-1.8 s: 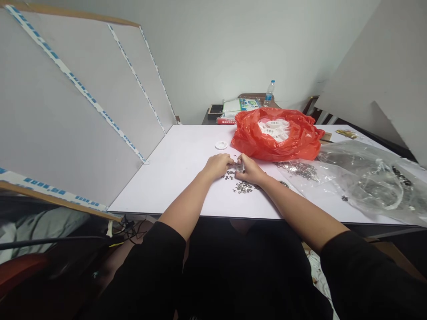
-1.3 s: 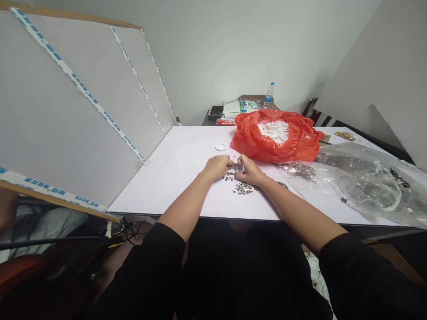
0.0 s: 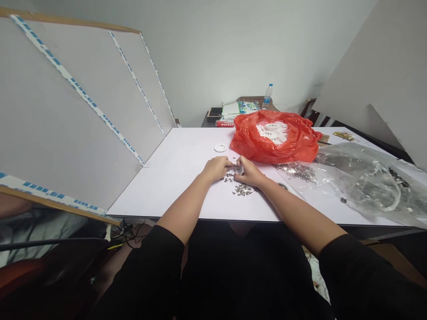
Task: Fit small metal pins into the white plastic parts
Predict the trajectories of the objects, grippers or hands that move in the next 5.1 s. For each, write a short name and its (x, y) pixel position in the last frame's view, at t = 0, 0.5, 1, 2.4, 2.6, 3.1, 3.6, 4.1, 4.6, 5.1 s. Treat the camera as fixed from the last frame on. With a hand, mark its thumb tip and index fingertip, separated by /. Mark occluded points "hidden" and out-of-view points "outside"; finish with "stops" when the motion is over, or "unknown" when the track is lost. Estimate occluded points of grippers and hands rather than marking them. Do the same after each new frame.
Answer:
round white plastic part: (240, 167) (240, 167) (239, 167) (239, 167) (239, 167) (239, 168) (238, 168) (239, 168) (240, 166) (245, 159)
left hand: (231, 168)/(234, 168) (231, 167)/(232, 170) (228, 169)/(232, 169) (227, 166)/(232, 166) (226, 168)/(232, 167) (228, 169)/(233, 169) (228, 168)/(232, 171) (228, 172)/(231, 169) (228, 171)/(232, 170) (231, 164)/(236, 158)
right hand: (236, 175)/(239, 167) (236, 176)/(239, 167) (236, 176)/(239, 167) (237, 176)/(237, 166) (237, 176)/(235, 163) (237, 177)/(236, 164) (236, 177)/(236, 167) (237, 176)/(238, 167) (237, 175)/(239, 165) (237, 163)/(244, 153)

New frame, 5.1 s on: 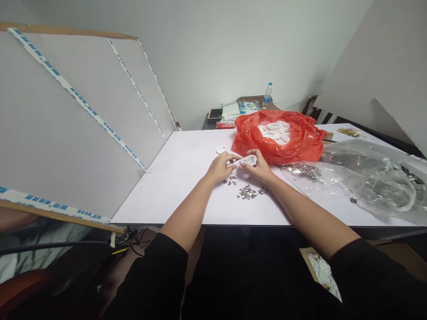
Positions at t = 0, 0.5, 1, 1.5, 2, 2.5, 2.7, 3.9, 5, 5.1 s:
round white plastic part: (249, 161) (244, 158) (243, 159) (244, 157) (246, 157) (246, 156) (245, 157) (244, 158) (240, 164) (240, 164)
thin metal tool: (232, 162) (230, 161) (229, 158) (230, 161) (229, 163) (233, 172) (232, 173) (237, 182) (228, 155) (229, 156)
left hand: (235, 167)/(239, 160) (243, 163)/(239, 162) (243, 165)/(238, 166) (240, 164)/(236, 163) (235, 166)/(235, 165) (236, 183)/(236, 181) (235, 179)/(236, 179) (235, 190)/(237, 190) (233, 165)/(230, 163) (234, 165)/(231, 163)
right hand: (241, 165)/(247, 155) (248, 154)/(241, 160) (247, 155)/(241, 162) (247, 156)/(239, 159) (244, 157)/(246, 154) (245, 163)/(246, 153) (245, 164)/(246, 153) (244, 164)/(243, 155) (242, 170)/(236, 160) (242, 170)/(237, 161)

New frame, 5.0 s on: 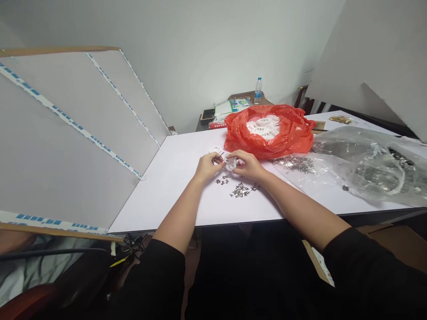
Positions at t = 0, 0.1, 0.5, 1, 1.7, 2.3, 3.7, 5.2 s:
round white plastic part: (231, 164) (231, 163) (231, 162) (231, 164) (232, 161) (232, 162) (237, 170) (238, 172)
thin metal tool: (219, 156) (220, 156) (220, 158) (220, 158) (217, 156) (216, 154) (226, 173) (230, 172)
left hand: (225, 165)/(222, 163) (225, 164)/(223, 163) (224, 164)/(224, 163) (225, 165)/(224, 164) (227, 165)/(222, 161) (226, 166)/(220, 163) (228, 175)/(234, 174) (223, 177)/(229, 179)
right hand: (234, 169)/(227, 160) (234, 169)/(228, 160) (234, 169)/(228, 159) (233, 170)/(228, 161) (235, 168)/(230, 157) (235, 169)/(231, 158) (240, 177)/(233, 168) (239, 179)/(238, 173)

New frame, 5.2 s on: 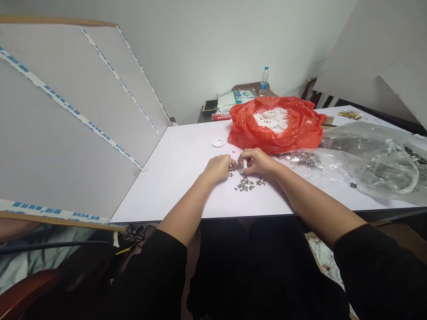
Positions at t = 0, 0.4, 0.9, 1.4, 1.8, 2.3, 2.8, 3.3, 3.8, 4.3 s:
round white plastic part: (242, 165) (243, 165) (239, 152) (236, 155) (235, 157) (221, 144) (218, 145) (224, 146) (254, 168) (243, 156)
thin metal tool: (234, 165) (235, 165) (217, 151) (223, 152) (221, 151) (205, 141) (204, 141) (210, 142) (238, 160) (229, 152)
left hand: (227, 171)/(233, 172) (227, 171)/(233, 173) (237, 155)/(235, 153) (236, 154)/(231, 157) (235, 157)/(226, 161) (217, 140)/(214, 146) (214, 139)/(211, 148) (222, 141)/(217, 148) (249, 163)/(242, 166) (241, 154)/(234, 158)
right hand: (244, 173)/(242, 167) (244, 173)/(242, 166) (240, 152)/(239, 152) (241, 149)/(248, 160) (236, 156)/(248, 163) (242, 145)/(243, 143) (247, 149)/(246, 141) (260, 141)/(253, 134) (272, 133)/(261, 133) (274, 133)/(261, 134)

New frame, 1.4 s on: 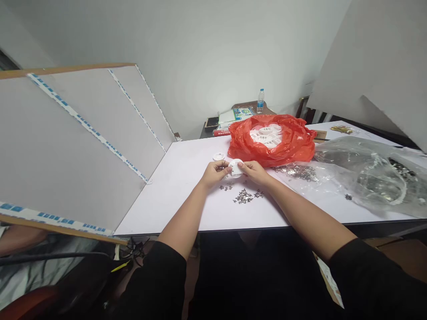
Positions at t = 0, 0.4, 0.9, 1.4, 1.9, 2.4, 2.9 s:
round white plastic part: (235, 168) (233, 170) (220, 158) (218, 159) (224, 160) (251, 180) (240, 169)
thin metal tool: (222, 166) (221, 165) (206, 156) (205, 156) (211, 157) (236, 173) (228, 166)
left hand: (234, 168)/(230, 170) (234, 171)/(226, 174) (217, 155)/(214, 160) (214, 154)/(212, 162) (222, 156)/(217, 162) (245, 176)/(241, 179) (239, 168)/(233, 171)
right hand: (238, 163)/(246, 173) (234, 169)/(247, 176) (240, 159)/(241, 157) (244, 163)/(243, 156) (256, 156)/(250, 149) (267, 149)/(257, 148) (268, 149)/(257, 149)

